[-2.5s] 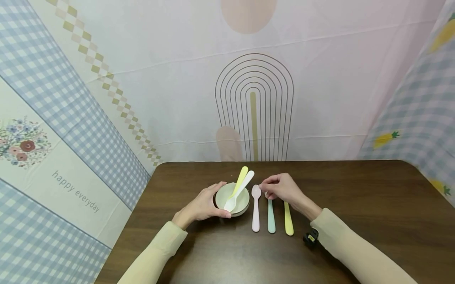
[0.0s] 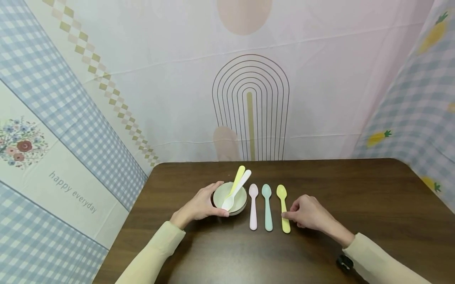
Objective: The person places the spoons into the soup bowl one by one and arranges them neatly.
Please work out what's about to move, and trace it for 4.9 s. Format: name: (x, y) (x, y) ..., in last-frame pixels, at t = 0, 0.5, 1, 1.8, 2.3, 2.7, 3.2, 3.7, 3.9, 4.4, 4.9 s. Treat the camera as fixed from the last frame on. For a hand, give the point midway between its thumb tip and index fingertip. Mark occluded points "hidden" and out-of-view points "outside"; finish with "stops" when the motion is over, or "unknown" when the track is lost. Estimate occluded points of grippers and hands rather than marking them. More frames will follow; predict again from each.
yellow plastic spoon: (284, 208) (284, 208) (283, 208) (283, 208) (285, 205) (284, 202) (285, 197) (283, 192) (281, 191) (275, 188) (275, 189)
right hand: (288, 219) (288, 225) (286, 225) (287, 226) (288, 224) (287, 221) (286, 215) (287, 208) (288, 205) (289, 198) (288, 195)

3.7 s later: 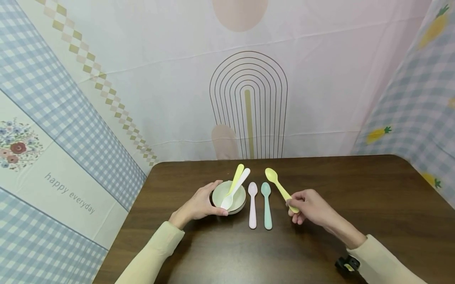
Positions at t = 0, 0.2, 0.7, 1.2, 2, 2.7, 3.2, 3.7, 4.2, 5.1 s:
yellow plastic spoon: (282, 190) (281, 189) (274, 187) (274, 188) (268, 187) (259, 189) (251, 191) (246, 192) (242, 193) (239, 192)
right hand: (287, 206) (287, 204) (289, 196) (287, 193) (280, 190) (271, 190) (263, 191) (258, 190) (253, 191) (249, 190)

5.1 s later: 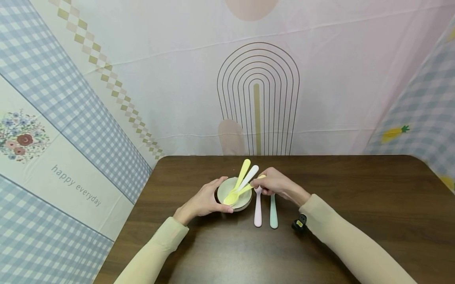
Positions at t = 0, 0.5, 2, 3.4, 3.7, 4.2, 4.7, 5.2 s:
right hand: (256, 188) (254, 185) (256, 180) (278, 206) (278, 214) (277, 218) stops

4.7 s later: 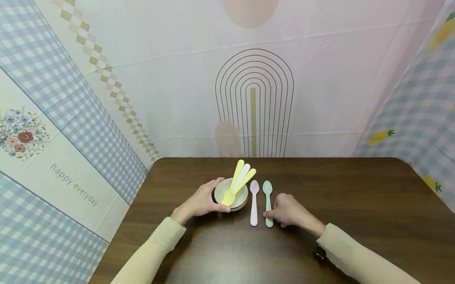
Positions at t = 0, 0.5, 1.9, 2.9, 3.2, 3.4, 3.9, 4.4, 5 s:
mint green plastic spoon: (268, 204) (268, 203) (268, 202) (274, 194) (275, 191) (276, 190) (276, 188) (273, 186) (272, 183)
right hand: (271, 218) (270, 219) (270, 218) (274, 210) (275, 209) (275, 207) (275, 205) (274, 202) (275, 197)

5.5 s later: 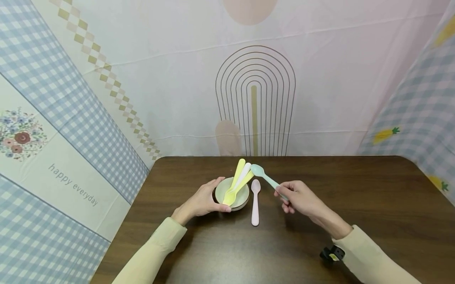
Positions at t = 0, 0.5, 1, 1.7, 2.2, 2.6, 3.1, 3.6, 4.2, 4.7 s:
mint green plastic spoon: (271, 182) (268, 182) (264, 185) (258, 187) (252, 190) (249, 192) (246, 191) (244, 191) stops
right hand: (277, 193) (276, 192) (273, 192) (269, 191) (264, 193) (260, 191) (257, 191) (255, 191) (253, 188) (252, 186)

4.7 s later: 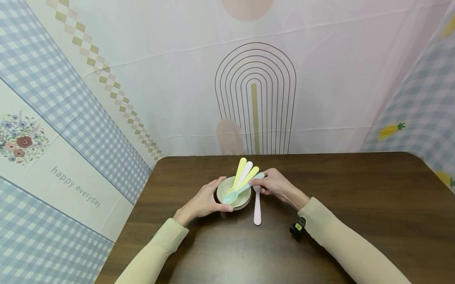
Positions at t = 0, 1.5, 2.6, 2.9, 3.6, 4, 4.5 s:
right hand: (254, 185) (262, 194) (264, 204) (264, 207) (265, 213) (264, 214) (261, 213)

